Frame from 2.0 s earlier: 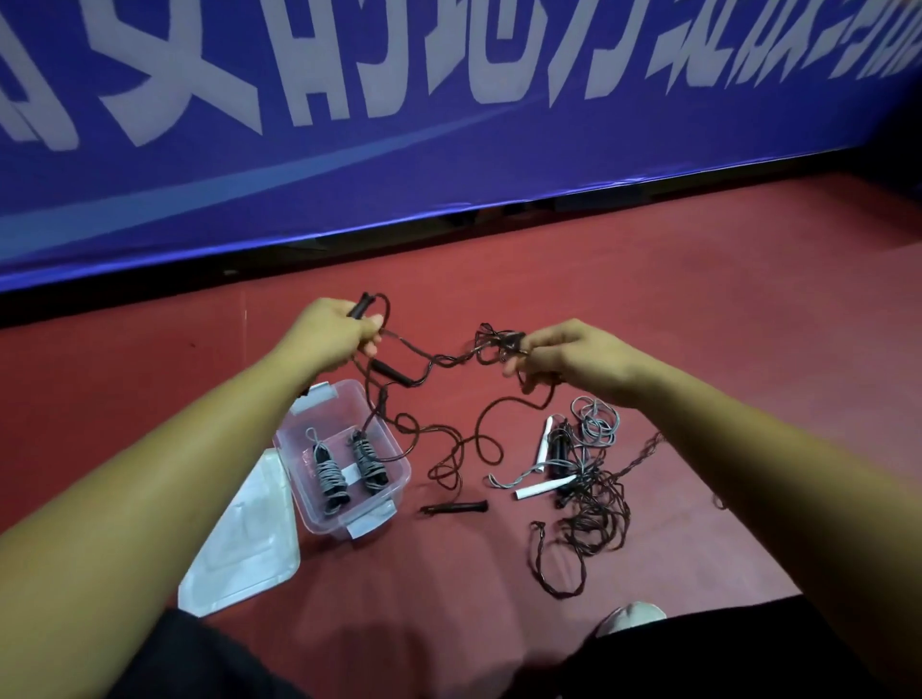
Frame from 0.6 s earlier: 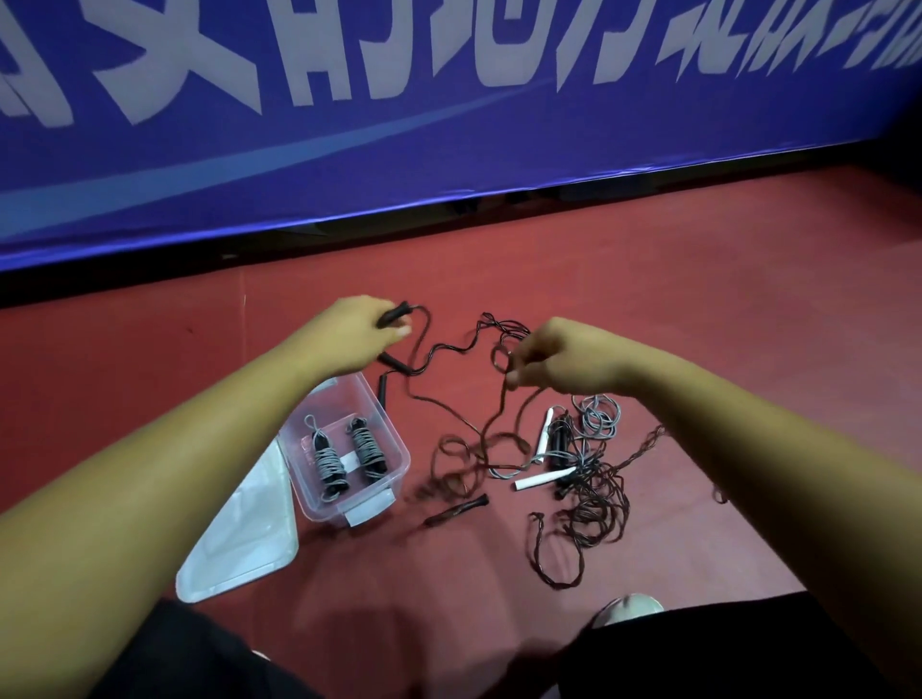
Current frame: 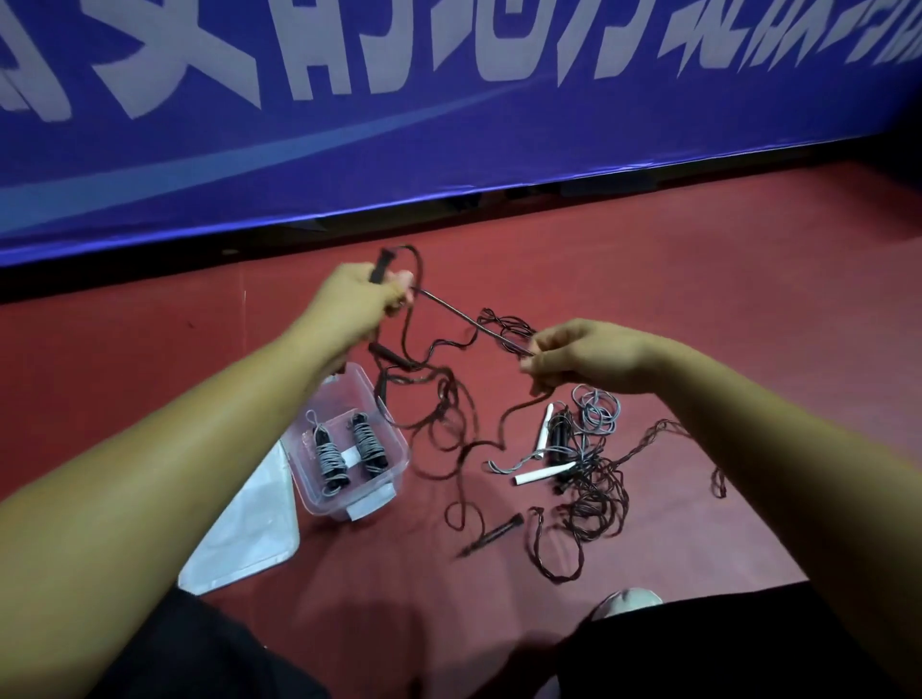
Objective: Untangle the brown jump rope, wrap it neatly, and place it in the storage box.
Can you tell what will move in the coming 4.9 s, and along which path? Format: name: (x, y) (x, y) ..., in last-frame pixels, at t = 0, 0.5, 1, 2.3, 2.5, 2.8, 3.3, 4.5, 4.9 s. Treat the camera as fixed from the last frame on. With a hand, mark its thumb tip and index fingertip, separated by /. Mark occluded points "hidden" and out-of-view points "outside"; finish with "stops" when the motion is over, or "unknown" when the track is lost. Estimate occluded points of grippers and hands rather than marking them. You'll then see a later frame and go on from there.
brown jump rope with black handles: (439, 382) (442, 401) (432, 376) (428, 381) (416, 396) (445, 402) (405, 396) (480, 382) (496, 364)
left hand: (406, 273)/(409, 298) (406, 285)/(413, 303) (405, 260)/(398, 284) (380, 260)/(371, 277) (368, 294)/(364, 320) (465, 320)/(476, 340) (384, 291)/(372, 315) (503, 365)/(523, 386) (504, 369)/(537, 377)
right hand: (523, 369)/(537, 375) (492, 328)/(487, 341) (509, 364)/(519, 380) (501, 404)/(499, 402) (494, 326)/(483, 337) (485, 324)/(478, 348) (523, 304)/(527, 321) (498, 302)/(522, 333) (507, 294)/(522, 325)

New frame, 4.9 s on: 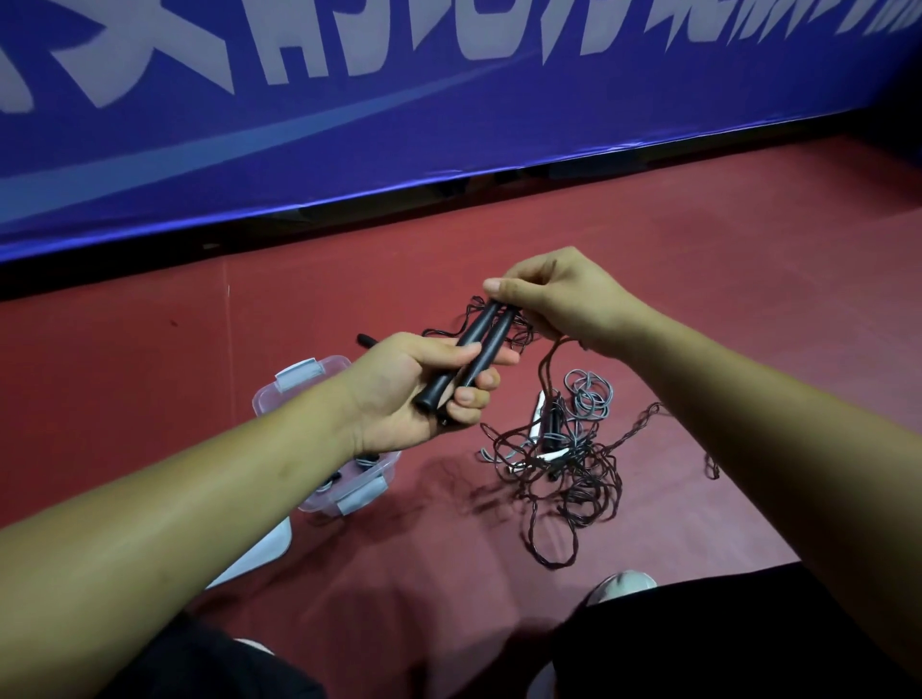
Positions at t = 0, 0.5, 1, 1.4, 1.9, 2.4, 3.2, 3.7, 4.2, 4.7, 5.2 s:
brown jump rope with black handles: (478, 353) (486, 332) (432, 240) (399, 293) (379, 317) (392, 334) (459, 296) (493, 313) (418, 278) (452, 308) (488, 329)
left hand: (486, 358)/(521, 365) (504, 356)/(519, 373) (375, 234)/(372, 237) (356, 251)/(367, 250) (365, 241)/(388, 237) (361, 269)/(360, 279) (442, 273)/(463, 340) (489, 371)/(470, 375) (379, 243)/(370, 258) (427, 352)/(402, 353) (448, 400)/(445, 411)
right hand: (488, 280)/(505, 312) (493, 272)/(501, 298) (496, 295)/(500, 319) (438, 335)/(423, 360) (401, 370)/(395, 393) (425, 353)/(428, 375) (511, 265)/(510, 284) (507, 296)/(524, 311) (504, 297)/(511, 321) (505, 262)/(515, 290) (528, 256)/(537, 285)

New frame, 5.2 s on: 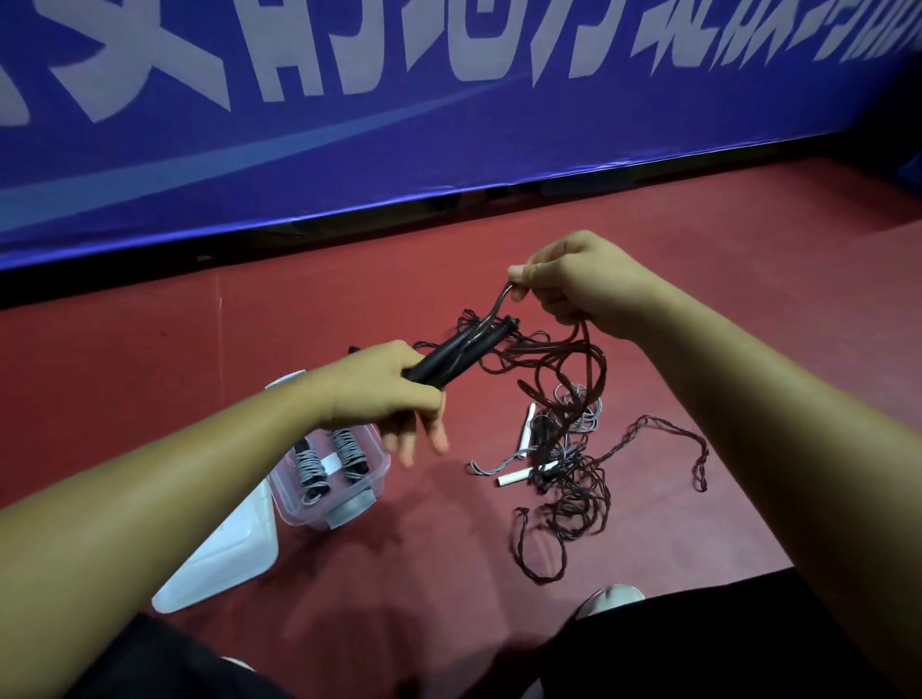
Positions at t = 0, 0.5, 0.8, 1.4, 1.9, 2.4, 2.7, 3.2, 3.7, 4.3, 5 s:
brown jump rope with black handles: (473, 343) (477, 355) (439, 295) (413, 300) (408, 295) (449, 363) (454, 374) (406, 279) (360, 287) (421, 352) (451, 329)
left hand: (433, 413)/(429, 423) (458, 406)/(451, 430) (446, 346)/(475, 341) (418, 320)/(428, 332) (427, 320)/(415, 309) (439, 402)/(410, 382) (420, 406)/(428, 397) (430, 309)/(413, 293) (363, 273)/(357, 279) (412, 390)/(387, 359) (441, 373)/(462, 299)
right hand: (511, 272)/(520, 300) (515, 323)/(514, 341) (489, 340)/(488, 360) (464, 336)/(471, 364) (475, 363)/(464, 372) (482, 348)/(488, 355) (471, 330)/(477, 326) (460, 343)/(459, 356) (454, 360)/(463, 368) (478, 364)/(478, 380) (494, 314)/(488, 322)

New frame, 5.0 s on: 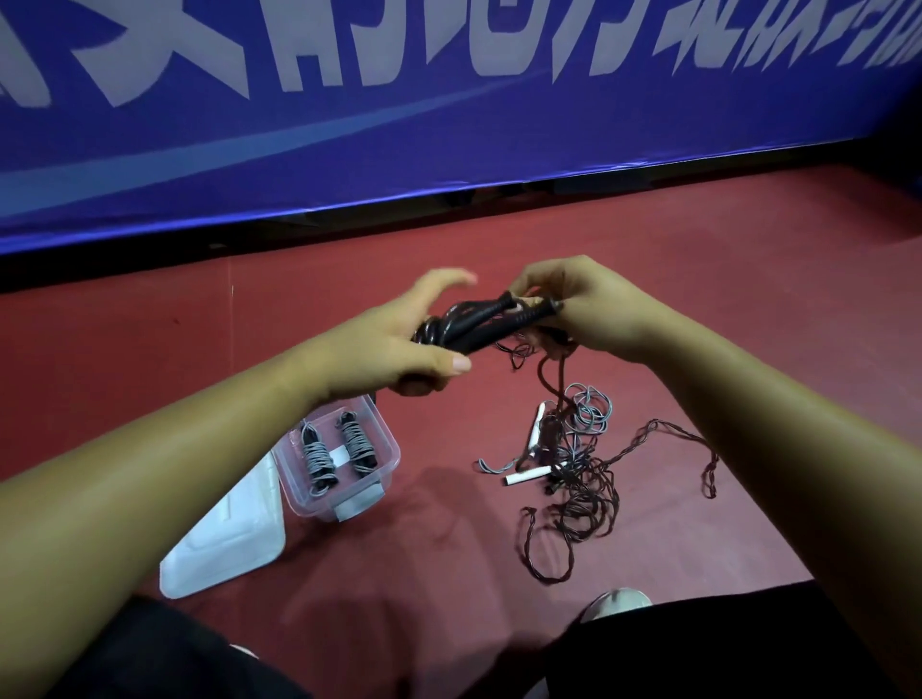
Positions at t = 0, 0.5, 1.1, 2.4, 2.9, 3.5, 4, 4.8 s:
brown jump rope with black handles: (475, 324) (404, 267) (374, 265) (438, 294) (368, 274) (388, 259) (329, 259) (334, 272)
left hand: (467, 369)/(488, 295) (416, 270)/(406, 273) (386, 282)/(373, 264) (442, 316)/(431, 318) (372, 261)/(361, 273) (391, 254)/(384, 274) (330, 239)/(321, 258) (340, 262)/(333, 270)
right hand: (518, 311)/(512, 319) (473, 325)/(467, 339) (474, 322)/(469, 352) (504, 333)/(498, 336) (493, 357)/(465, 355) (502, 316)/(489, 335) (526, 328)/(509, 341) (507, 371)/(496, 378)

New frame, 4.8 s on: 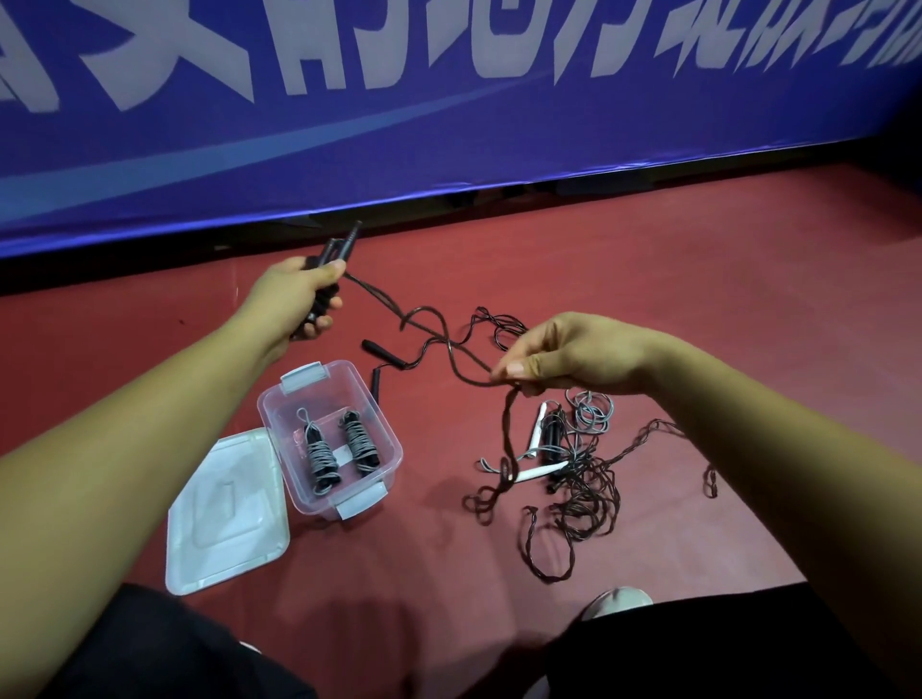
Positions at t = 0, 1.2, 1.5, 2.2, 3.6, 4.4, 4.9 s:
brown jump rope with black handles: (339, 274) (381, 270) (385, 285) (450, 356) (380, 273) (454, 368) (477, 387)
left hand: (344, 263)/(338, 272) (400, 267)/(374, 249) (401, 303)/(384, 287) (442, 384)/(416, 364) (389, 277)/(383, 287) (466, 403)/(421, 378) (482, 404)/(471, 380)
right hand: (508, 370)/(497, 378) (468, 352)/(476, 361) (481, 335)/(485, 353) (488, 329)/(490, 346) (492, 346)/(494, 366) (487, 319)/(497, 336) (497, 300)/(528, 305)

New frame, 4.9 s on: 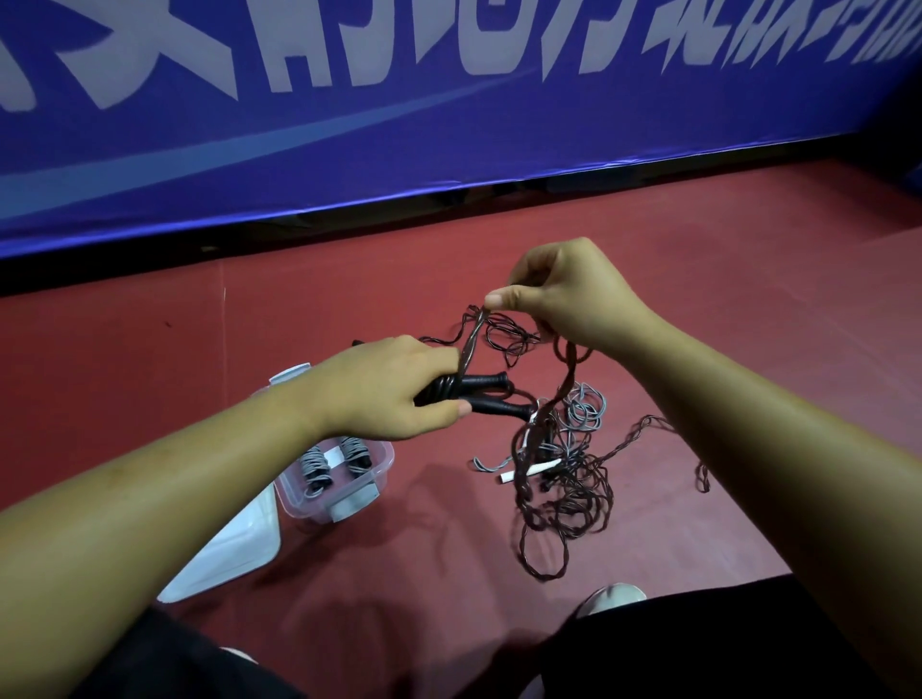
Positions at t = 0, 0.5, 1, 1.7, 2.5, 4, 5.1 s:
brown jump rope with black handles: (464, 386) (434, 292) (347, 249) (352, 305) (416, 267) (293, 290) (410, 296)
left hand: (469, 403)/(458, 380) (441, 304)/(441, 291) (368, 267)/(342, 241) (345, 329)/(344, 308) (427, 259)/(423, 262) (298, 267)/(299, 294) (431, 278)/(433, 263)
right hand: (483, 298)/(515, 302) (469, 332)/(468, 356) (460, 331)/(446, 330) (454, 347)/(432, 346) (492, 303)/(496, 319) (450, 398)/(461, 403) (450, 356)/(452, 367)

